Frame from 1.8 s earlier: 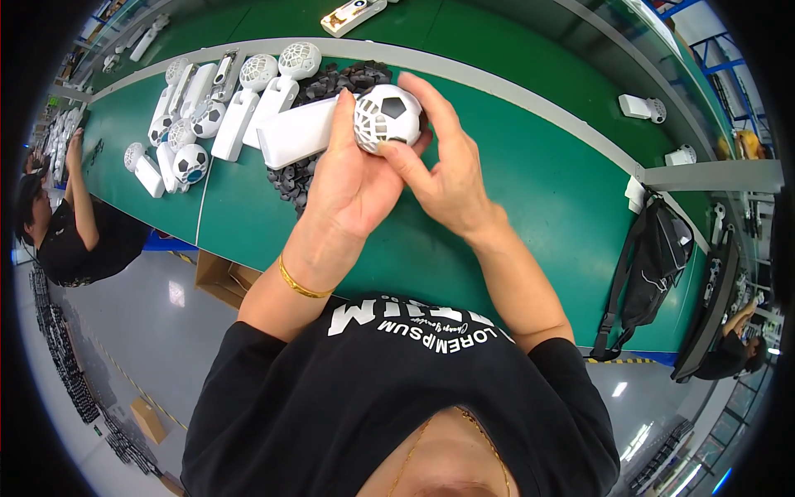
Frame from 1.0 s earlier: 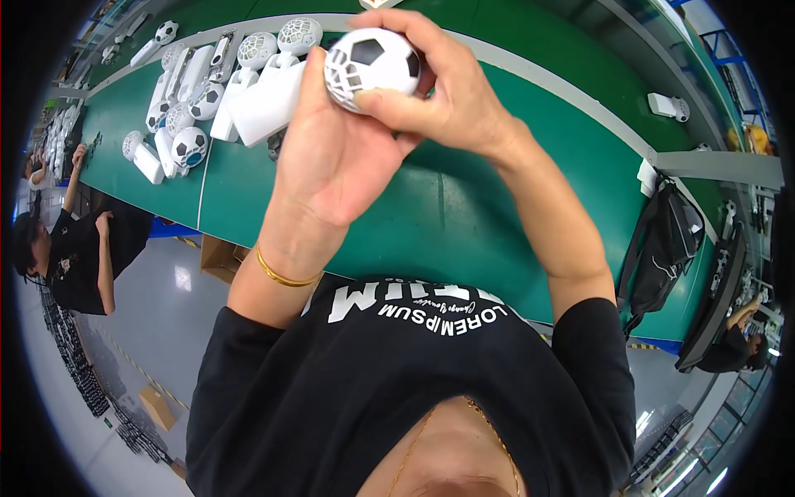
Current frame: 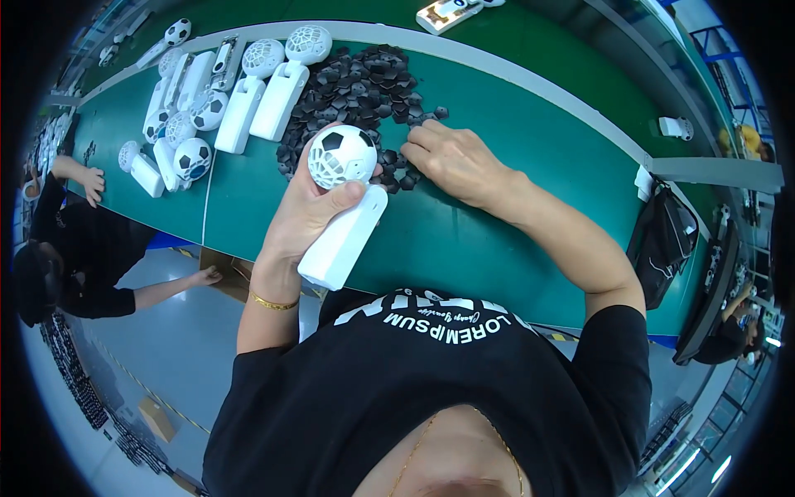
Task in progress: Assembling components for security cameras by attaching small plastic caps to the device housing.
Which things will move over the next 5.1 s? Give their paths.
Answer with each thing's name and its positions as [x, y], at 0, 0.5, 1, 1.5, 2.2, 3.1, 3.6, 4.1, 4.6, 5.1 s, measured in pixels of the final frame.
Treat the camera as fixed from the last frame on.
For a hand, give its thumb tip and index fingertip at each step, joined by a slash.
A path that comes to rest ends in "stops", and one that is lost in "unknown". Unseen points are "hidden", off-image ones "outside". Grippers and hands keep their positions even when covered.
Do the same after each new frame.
white soccer-ball device with handle: [344, 205] [352, 189] [383, 165] [428, 82] [498, 2] stops
white soccer-ball device with handle: hidden hidden hidden outside outside outside [366, 171] [328, 106] [345, 80] [348, 94]
black pentagon cap: hidden hidden hidden hidden hidden hidden hidden hidden [417, 128] [386, 158]
left hand: [366, 180]/[349, 133] [381, 163]/[345, 120] [412, 139]/[377, 101] [469, 65]/[442, 31] [457, 60]/[446, 17] [269, 34]/[312, 16] [325, 240]/[383, 189] [294, 136]/[346, 127] [345, 117]/[365, 101] [355, 133]/[363, 116]
right hand: [424, 163]/[414, 151] [415, 121]/[415, 119] [401, 111]/[412, 104] [456, 34]/[464, 33] outside outside [432, 63]/[412, 47] [450, 118]/[447, 108] [425, 124]/[424, 121] [385, 155]/[394, 148]

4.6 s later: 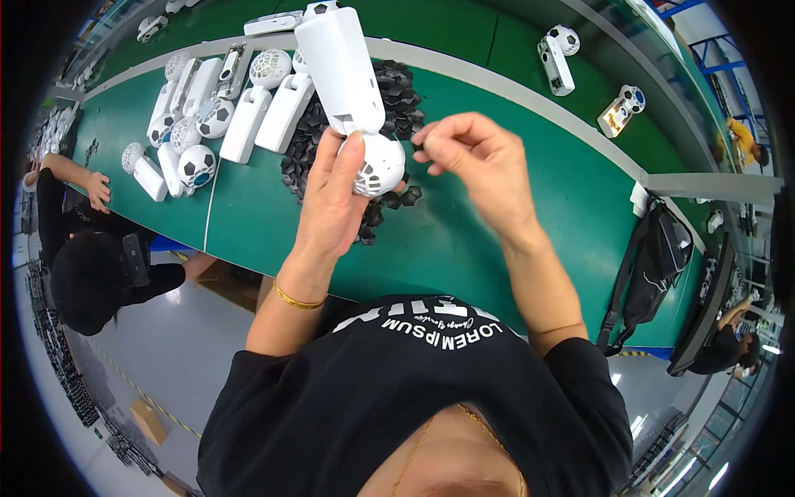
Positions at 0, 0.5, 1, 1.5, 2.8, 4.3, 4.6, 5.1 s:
white soccer-ball device with handle: [353, 99] [355, 113] [349, 115] [337, 115] [339, 128] [379, 124] stops
black pentagon cap: [419, 145] [388, 174] [369, 171] [350, 146] [361, 174] hidden hidden hidden
left hand: [350, 134]/[369, 118] [359, 149]/[366, 131] [347, 145]/[360, 133] [321, 126]/[356, 128] [327, 157]/[346, 147] [370, 107]/[418, 119] [364, 109]/[417, 115] [357, 111]/[409, 116]
right hand: [427, 142]/[425, 139] [387, 171]/[396, 164] [427, 139]/[427, 127] [435, 133]/[432, 124] [384, 198]/[396, 181] [419, 176]/[431, 164] [421, 169]/[449, 139] [422, 173]/[448, 159]

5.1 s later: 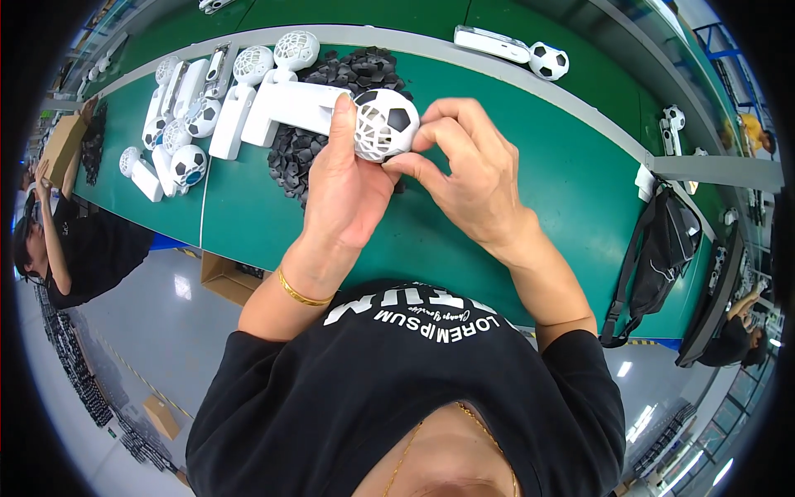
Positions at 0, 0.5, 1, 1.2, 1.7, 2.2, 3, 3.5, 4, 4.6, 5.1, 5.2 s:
white soccer-ball device with handle: [342, 113] [341, 114] [347, 157] [367, 183] [378, 192] [396, 156] [433, 132] [479, 14] [512, 11] stops
white soccer-ball device with handle: [215, 5] [215, 5] [215, 5] [215, 5] [215, 5] [215, 5] [215, 5] [215, 5] outside outside [414, 153] [423, 158]
white soccer-ball device with handle: hidden hidden hidden hidden outside outside outside outside outside [571, 125] [574, 136] [574, 136]
black pentagon cap: hidden hidden [461, 140] [461, 140] [457, 143] [461, 106] [453, 86] hidden hidden hidden hidden hidden
left hand: [330, 100]/[386, 100] [334, 99]/[386, 100] [352, 195]/[374, 181] [349, 235]/[349, 177] [410, 191]/[381, 121] [422, 149]/[378, 82] [458, 129]/[417, 55] outside outside [333, 5]/outside [388, 210]/[382, 158] [399, 242]/[371, 177]
right hand: [402, 158]/[428, 143] [404, 156]/[422, 141] [379, 204]/[380, 125] [397, 203]/[386, 143] [459, 153]/[459, 139] [462, 114]/[459, 107] [456, 89]/[463, 55] outside outside [565, 181]/[548, 151] [426, 102]/[454, 47] [440, 95]/[456, 37]

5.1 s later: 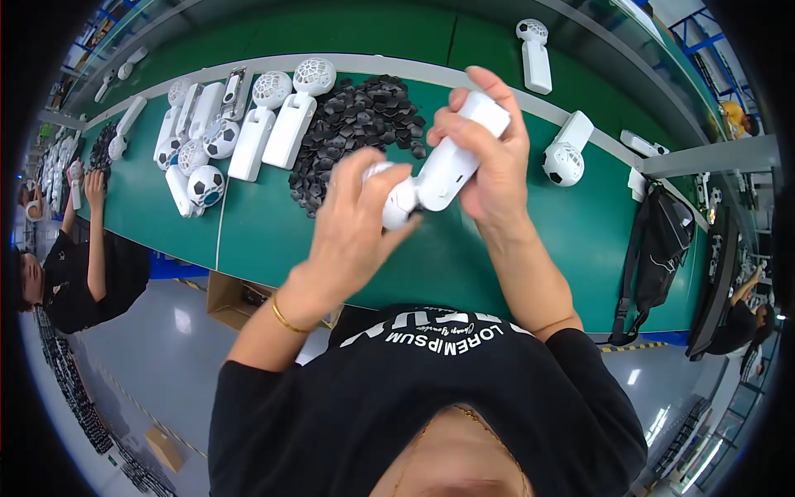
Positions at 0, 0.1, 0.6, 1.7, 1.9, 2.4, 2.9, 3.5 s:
white soccer-ball device with handle: [441, 164] [447, 168] [332, 156] [344, 126] [352, 124] [395, 118] [415, 126] [394, 152]
black pentagon cap: hidden hidden hidden [491, 163] [482, 161] [467, 160] [426, 191] hidden
left hand: [410, 224]/[409, 171] [424, 251]/[397, 189] [360, 208]/[358, 176] [355, 168]/[366, 141] [345, 154]/[371, 139] [384, 141]/[410, 138] [407, 155]/[419, 150] [395, 183]/[397, 171]
right hand: [448, 120]/[466, 71] [462, 113]/[469, 63] [388, 122]/[382, 106] [501, 164]/[502, 151] [490, 165]/[492, 153] [477, 168]/[472, 157] [435, 192]/[433, 180] [404, 218]/[418, 194]

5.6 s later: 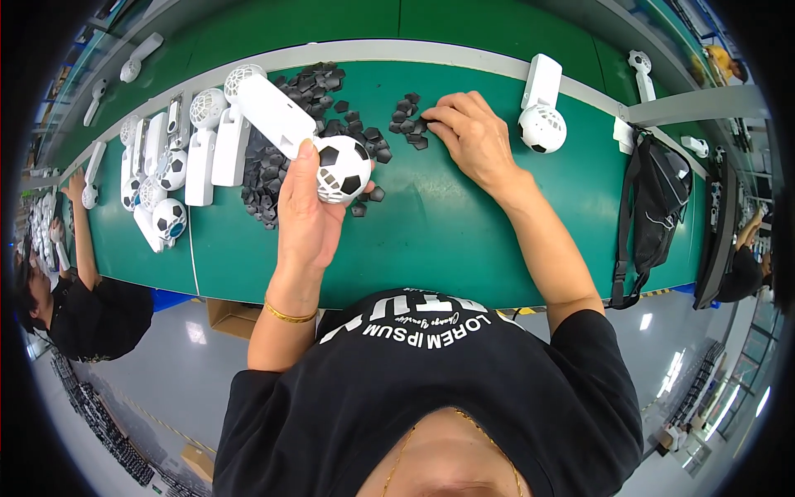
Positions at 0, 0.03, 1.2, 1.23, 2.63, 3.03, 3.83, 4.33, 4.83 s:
white soccer-ball device with handle: [304, 137] [303, 137] [336, 131] [337, 130] [337, 191] [351, 185] [370, 167] [389, 131] outside
black pentagon cap: [424, 122] [424, 121] [382, 152] [382, 153] hidden hidden hidden hidden hidden
black pentagon cap: hidden hidden [434, 121] [434, 121] [439, 116] [401, 136] [370, 133] [406, 84] hidden
left hand: [302, 143]/[342, 143] [302, 142]/[341, 142] [298, 117]/[372, 97] [298, 117]/[372, 97] [371, 187]/[327, 124] [373, 168]/[327, 125] [384, 143]/[339, 108] [414, 103]/[368, 61] outside
right hand: [437, 123]/[434, 109] [436, 123]/[433, 110] [384, 160]/[397, 157] [383, 162]/[398, 158] [440, 120]/[444, 104] [404, 139]/[402, 130] [373, 128]/[380, 123] [404, 72]/[419, 61] [445, 76]/[441, 69]

